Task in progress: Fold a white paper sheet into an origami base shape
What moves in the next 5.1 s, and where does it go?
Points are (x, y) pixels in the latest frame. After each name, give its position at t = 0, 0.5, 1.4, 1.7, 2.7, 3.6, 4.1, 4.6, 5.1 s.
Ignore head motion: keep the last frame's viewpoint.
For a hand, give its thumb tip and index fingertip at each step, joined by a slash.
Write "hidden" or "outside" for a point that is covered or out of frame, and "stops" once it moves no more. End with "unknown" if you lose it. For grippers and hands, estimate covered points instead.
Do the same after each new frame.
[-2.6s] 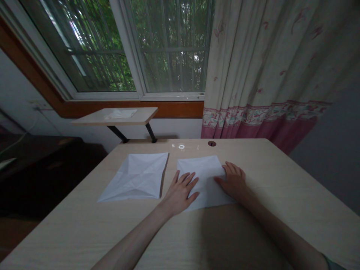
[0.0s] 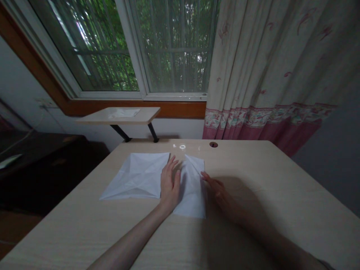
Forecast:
white square paper sheet: (192, 187) (192, 188) (200, 192) (202, 194) (198, 173) (197, 170) stops
left hand: (178, 172)/(179, 162) (179, 172)/(180, 163) (196, 191)/(199, 181) (197, 193)/(201, 184) (195, 193)/(205, 187) (202, 194)/(197, 176) (201, 193)/(193, 174) (199, 191)/(194, 175) (194, 183)/(189, 171)
right hand: (215, 195)/(205, 176) (204, 202)/(196, 186) (212, 191)/(205, 189) (214, 187)/(211, 188) (216, 182)/(212, 177) (209, 190)/(203, 180) (210, 188)/(207, 176) (210, 186)/(211, 173) (210, 186)/(210, 173)

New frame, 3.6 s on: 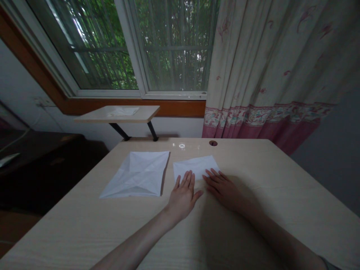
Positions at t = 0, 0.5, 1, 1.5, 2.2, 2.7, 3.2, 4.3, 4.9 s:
white square paper sheet: (196, 168) (197, 168) (196, 168) (197, 168) (196, 168) (196, 167) (198, 169) (200, 175) (209, 188)
left hand: (202, 192)/(197, 175) (200, 191)/(193, 173) (199, 189)/(194, 173) (193, 182)/(189, 169) (186, 176)/(186, 169) (181, 175)/(182, 167) (183, 172)/(176, 160) (198, 201)/(207, 192) (204, 194)/(208, 185)
right hand: (209, 188)/(203, 178) (209, 186)/(206, 174) (209, 184)/(210, 172) (209, 184)/(210, 171) (209, 184)/(207, 173) (209, 184)/(207, 173) (210, 183)/(208, 172) (236, 163)/(232, 153) (238, 166)/(231, 153)

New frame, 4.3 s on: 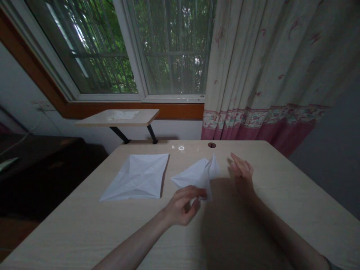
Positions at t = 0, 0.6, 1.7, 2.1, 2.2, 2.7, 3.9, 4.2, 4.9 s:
white square paper sheet: (199, 176) (208, 190) (206, 195) (206, 195) (206, 195) (207, 194) (208, 196) (209, 199) (213, 204)
left hand: (197, 202)/(206, 194) (203, 195)/(207, 187) (191, 185)/(192, 174) (191, 185)/(191, 174) (191, 185)/(191, 174) (188, 184)/(192, 173) (189, 184)/(189, 165) (188, 186)/(195, 171) (198, 196)/(201, 181)
right hand: (234, 164)/(230, 155) (236, 168)/(229, 155) (214, 182)/(211, 169) (217, 179)/(212, 172) (218, 178)/(212, 173) (221, 177)/(213, 170) (221, 175)/(215, 169) (228, 171)/(215, 171) (226, 175)/(213, 171)

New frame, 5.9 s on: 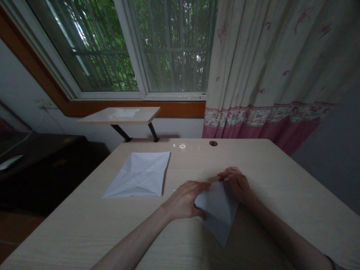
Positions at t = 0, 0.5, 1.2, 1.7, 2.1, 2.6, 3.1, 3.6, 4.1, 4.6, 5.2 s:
white square paper sheet: (217, 208) (217, 210) (211, 200) (207, 193) (206, 193) (207, 193) (205, 189) stops
left hand: (207, 218)/(211, 187) (207, 226)/(212, 190) (205, 199)/(207, 188) (201, 192)/(203, 181) (206, 199)/(204, 180) (206, 198)/(204, 179) (198, 191)/(205, 180) (201, 190)/(202, 179) (201, 190)/(201, 179) (204, 196)/(204, 180) (204, 196)/(204, 179)
right hand: (228, 176)/(218, 177) (225, 178)/(217, 180) (220, 182)/(213, 181) (215, 183)/(207, 180) (214, 187)/(207, 182) (213, 187)/(206, 182) (222, 171)/(217, 171) (224, 172)/(222, 167) (228, 169)/(225, 168) (221, 180)/(212, 172) (212, 190)/(207, 176)

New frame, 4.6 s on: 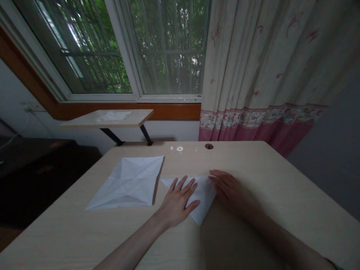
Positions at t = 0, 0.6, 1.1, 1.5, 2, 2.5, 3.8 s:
left hand: (199, 203)/(199, 185) (199, 203)/(200, 184) (198, 199)/(196, 180) (199, 204)/(193, 179) (198, 200)/(193, 179) (196, 196)/(193, 178) (189, 189)/(179, 173)
right hand: (217, 186)/(207, 177) (208, 197)/(203, 181) (208, 199)/(202, 181) (207, 201)/(202, 181) (207, 201)/(203, 181) (207, 203)/(204, 179) (217, 183)/(213, 173)

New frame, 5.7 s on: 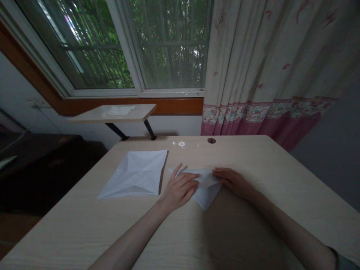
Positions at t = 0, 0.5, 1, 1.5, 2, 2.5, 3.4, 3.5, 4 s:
left hand: (195, 187)/(199, 185) (190, 184)/(195, 179) (190, 179)/(196, 175) (192, 180)/(195, 169) (193, 182)/(193, 171) (188, 179)/(188, 170) (188, 177)/(180, 157) (189, 178)/(188, 160) (202, 193)/(198, 166)
right hand: (218, 181)/(212, 175) (223, 176)/(218, 174) (223, 172)/(222, 165) (214, 183)/(209, 169) (210, 192)/(206, 174) unknown

